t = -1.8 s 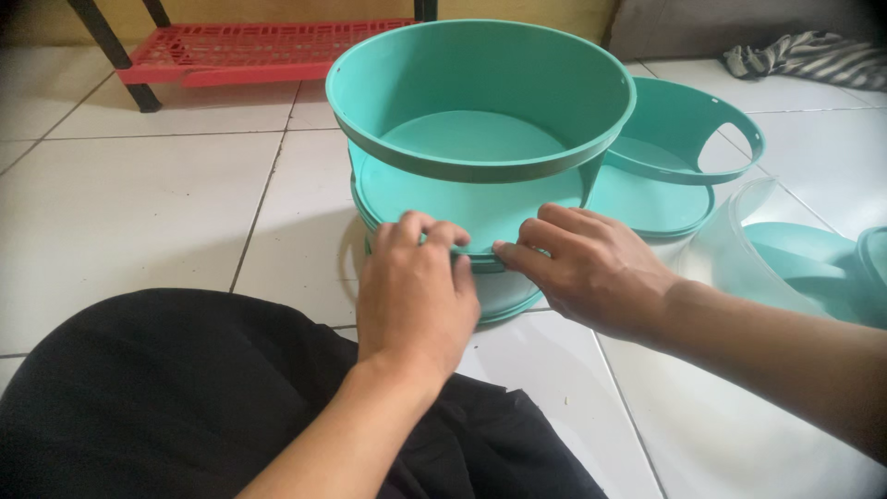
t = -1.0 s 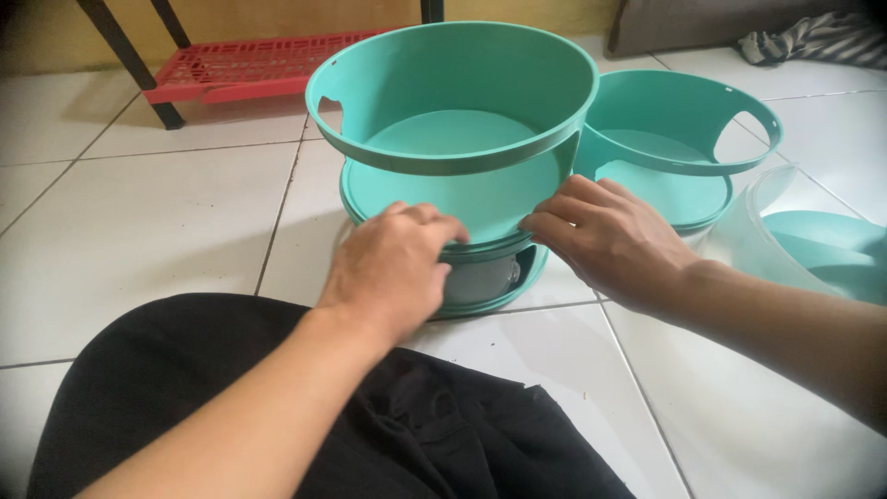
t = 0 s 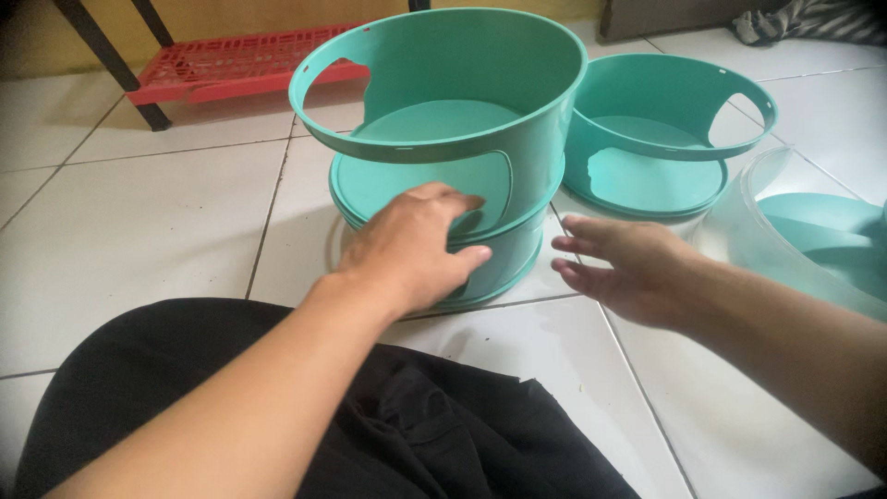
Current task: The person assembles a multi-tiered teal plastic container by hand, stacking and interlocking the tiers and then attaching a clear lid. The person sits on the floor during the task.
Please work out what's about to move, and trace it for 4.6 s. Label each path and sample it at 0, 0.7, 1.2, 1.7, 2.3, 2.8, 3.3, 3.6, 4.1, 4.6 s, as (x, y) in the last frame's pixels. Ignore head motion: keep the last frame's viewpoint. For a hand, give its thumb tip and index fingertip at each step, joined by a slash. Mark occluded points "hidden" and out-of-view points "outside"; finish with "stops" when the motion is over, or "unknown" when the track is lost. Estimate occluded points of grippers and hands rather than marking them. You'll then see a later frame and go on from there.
teal plastic container tier with open side: (443, 122) (442, 122) (442, 120) (442, 125) (445, 127) (461, 125) (474, 121) (467, 124) (472, 128) (470, 134)
left hand: (483, 251)/(479, 204) (499, 228)/(500, 219) (495, 227)/(503, 220) (343, 210)/(325, 200) (461, 232)/(464, 245) (392, 224)/(391, 238) (390, 213)/(407, 233) (394, 216)/(409, 227) stops
right hand: (568, 220)/(556, 224) (551, 202)/(540, 210) (550, 202)/(541, 210) (542, 215)/(535, 222) (558, 201)/(548, 182) (523, 240)/(528, 226) (420, 205)/(446, 191) (385, 209)/(400, 192) (387, 211)/(395, 190) (406, 209)/(413, 203)

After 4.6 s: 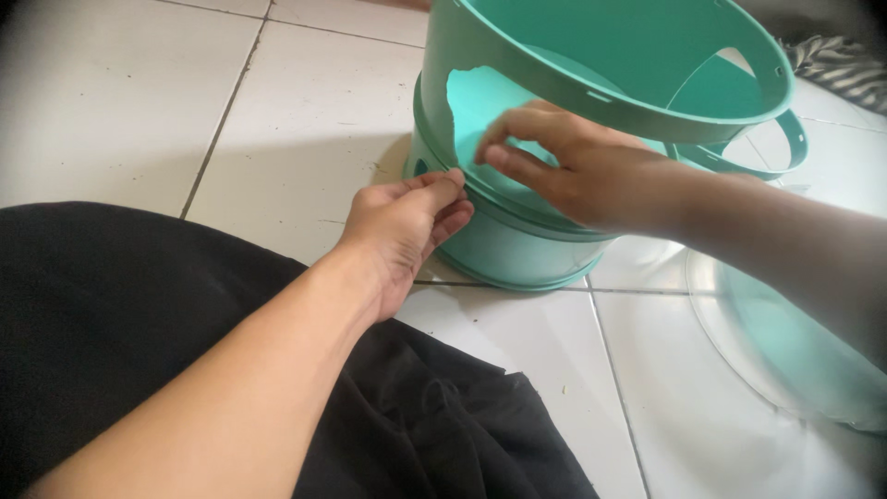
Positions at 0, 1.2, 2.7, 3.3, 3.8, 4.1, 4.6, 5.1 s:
teal plastic container tier with open side: (589, 97) (592, 95) (586, 86) (586, 81) (585, 74) (540, 96) (527, 92) (516, 94)
teal container tier with clear sliding door: (520, 245) (528, 250) (526, 245) (526, 241) (525, 237) (482, 262) (478, 265) (474, 290)
left hand: (460, 175)/(463, 185) (505, 193)/(497, 214) (509, 192)/(489, 202) (514, 192)/(483, 199) (478, 172)/(458, 172) (387, 141)/(400, 143) (390, 143)/(376, 138) (534, 169)/(542, 129)
right hand: (486, 165)/(485, 160) (548, 222)/(571, 209) (631, 219)/(614, 231) (623, 213)/(608, 223) (638, 191)/(635, 201) (595, 244)/(579, 262) (662, 182)/(635, 187) (603, 245)/(588, 251)

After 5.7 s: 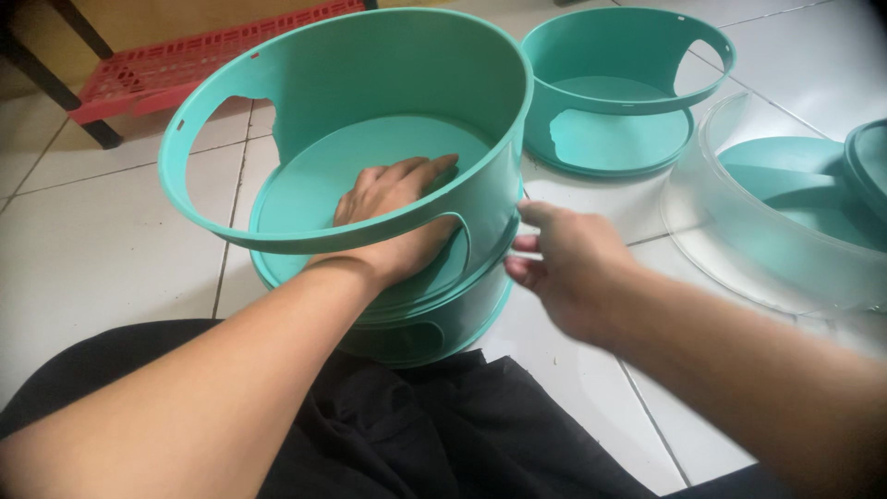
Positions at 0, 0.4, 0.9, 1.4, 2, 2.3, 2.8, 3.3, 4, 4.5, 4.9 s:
teal plastic container tier with open side: (367, 152) (374, 149) (370, 160) (369, 137) (417, 121) (407, 131) (442, 96) (415, 95) (404, 93) (399, 98) (391, 100)
teal container tier with clear sliding door: (409, 330) (411, 328) (410, 335) (405, 291) (422, 263) (425, 262) (442, 246) (430, 247) (435, 242) (430, 244) (420, 241)
left hand: (452, 215)/(449, 155) (463, 212)/(438, 154) (413, 196)/(397, 163) (287, 203)/(269, 219) (305, 240)/(331, 271) (277, 208)/(355, 270) (338, 194)/(390, 229) (335, 194)/(393, 210) (333, 193)/(393, 202) (317, 196)/(387, 208) (308, 192)/(384, 211)
right hand: (530, 211)/(514, 220) (531, 174)/(524, 186) (530, 203)/(520, 216) (530, 177)/(522, 179) (434, 206)/(433, 189) (357, 199)/(373, 179) (319, 165)/(374, 126) (317, 164)/(335, 146) (314, 170)/(344, 175) (313, 172)/(345, 172) (389, 177)/(395, 172)

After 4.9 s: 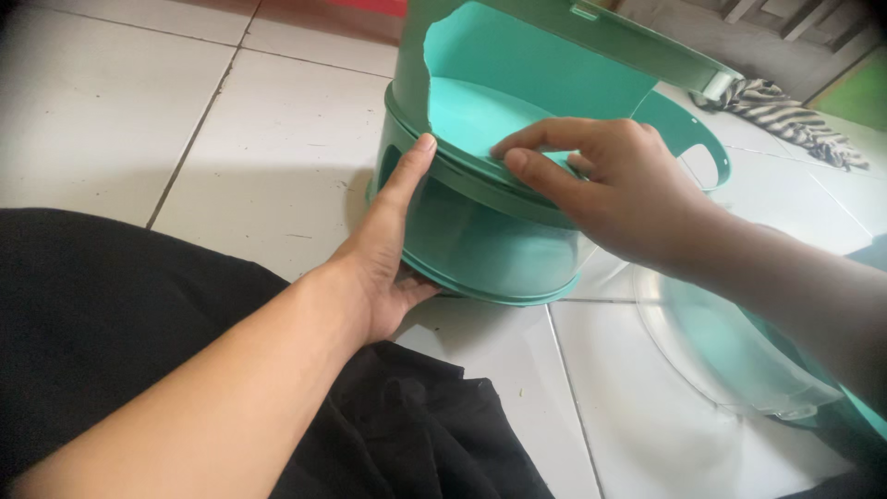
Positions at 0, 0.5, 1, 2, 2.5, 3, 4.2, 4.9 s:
teal plastic container tier with open side: (541, 90) (575, 75) (593, 42) (560, 99) (557, 122) (566, 108) stops
teal container tier with clear sliding door: (485, 233) (502, 226) (524, 201) (496, 244) (468, 273) (494, 259) (464, 247) (457, 245)
left hand: (421, 139)/(441, 190) (468, 131)/(401, 214) (483, 92)/(386, 222) (436, 139)/(391, 214) (392, 221)/(395, 238) (457, 291)/(433, 231) (600, 270)/(571, 248) (573, 292)/(556, 243)
right hand: (520, 160)/(506, 158) (576, 210)/(582, 160) (575, 166)/(582, 126) (517, 192)/(527, 185) (495, 237)/(504, 234) (511, 200)/(520, 195) (496, 210)/(504, 204) (491, 212)/(496, 205)

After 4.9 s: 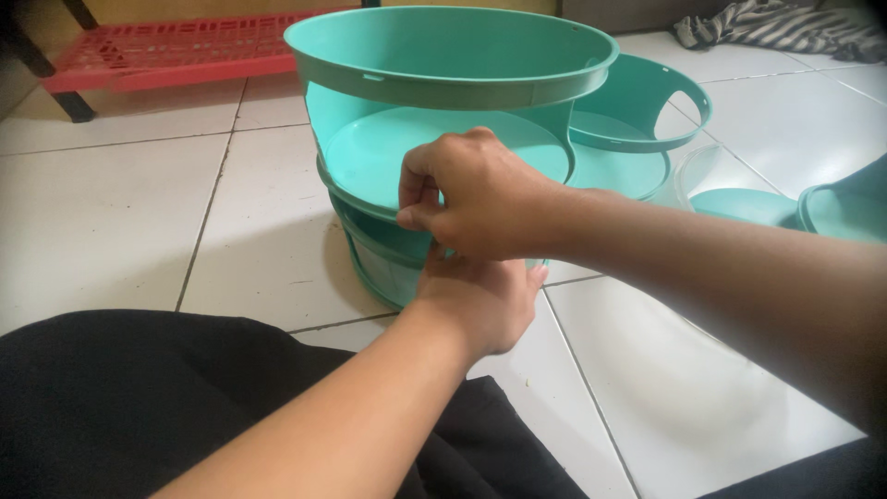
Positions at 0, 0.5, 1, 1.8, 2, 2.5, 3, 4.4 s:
teal plastic container tier with open side: (449, 114) (452, 119) (462, 123) (463, 123) (460, 125) (462, 124) (455, 129) (446, 134)
teal container tier with clear sliding door: (416, 256) (410, 257) (449, 260) (450, 264) (450, 266) (454, 262) (452, 263) (448, 266)
left hand: (533, 272)/(512, 230) (488, 282)/(486, 281) (492, 264)/(489, 266) (463, 270)/(494, 253) (461, 273)/(491, 253) (460, 272)/(487, 251) (464, 265)/(490, 254) (372, 227)/(359, 213)
right hand: (417, 221)/(422, 213) (423, 223)/(421, 204) (573, 224)/(569, 209) (577, 231)/(579, 231) (580, 223)/(581, 223) (578, 210)/(587, 218) (572, 208)/(565, 195) (467, 240)/(463, 212)

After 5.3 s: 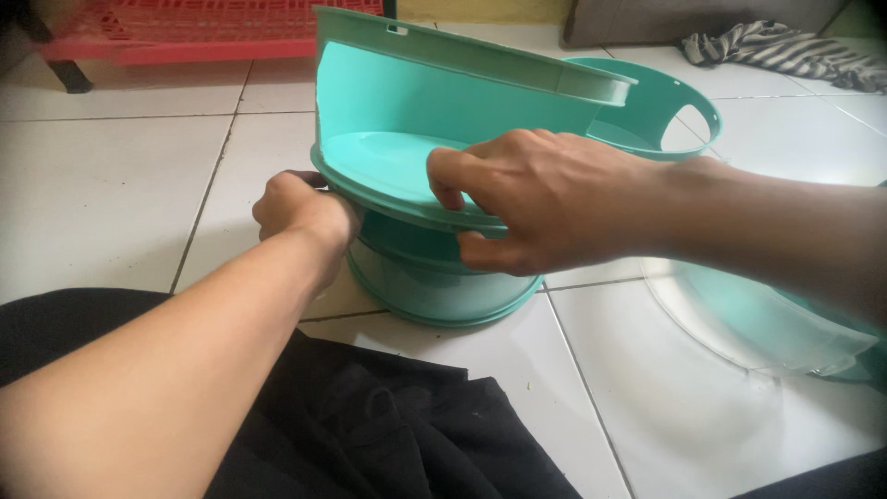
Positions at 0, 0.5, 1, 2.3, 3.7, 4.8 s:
teal plastic container tier with open side: (464, 122) (467, 114) (479, 112) (469, 129) (453, 121) (452, 116)
left hand: (358, 194)/(328, 195) (351, 197)/(331, 197) (344, 210)/(324, 190) (334, 209)/(342, 196) (325, 196)/(319, 187) (315, 181)/(325, 176)
right hand: (475, 241)/(463, 204) (482, 226)/(484, 195) (488, 227)/(496, 217) (449, 287)/(484, 257) (591, 157)/(577, 155) (588, 153)/(588, 146)

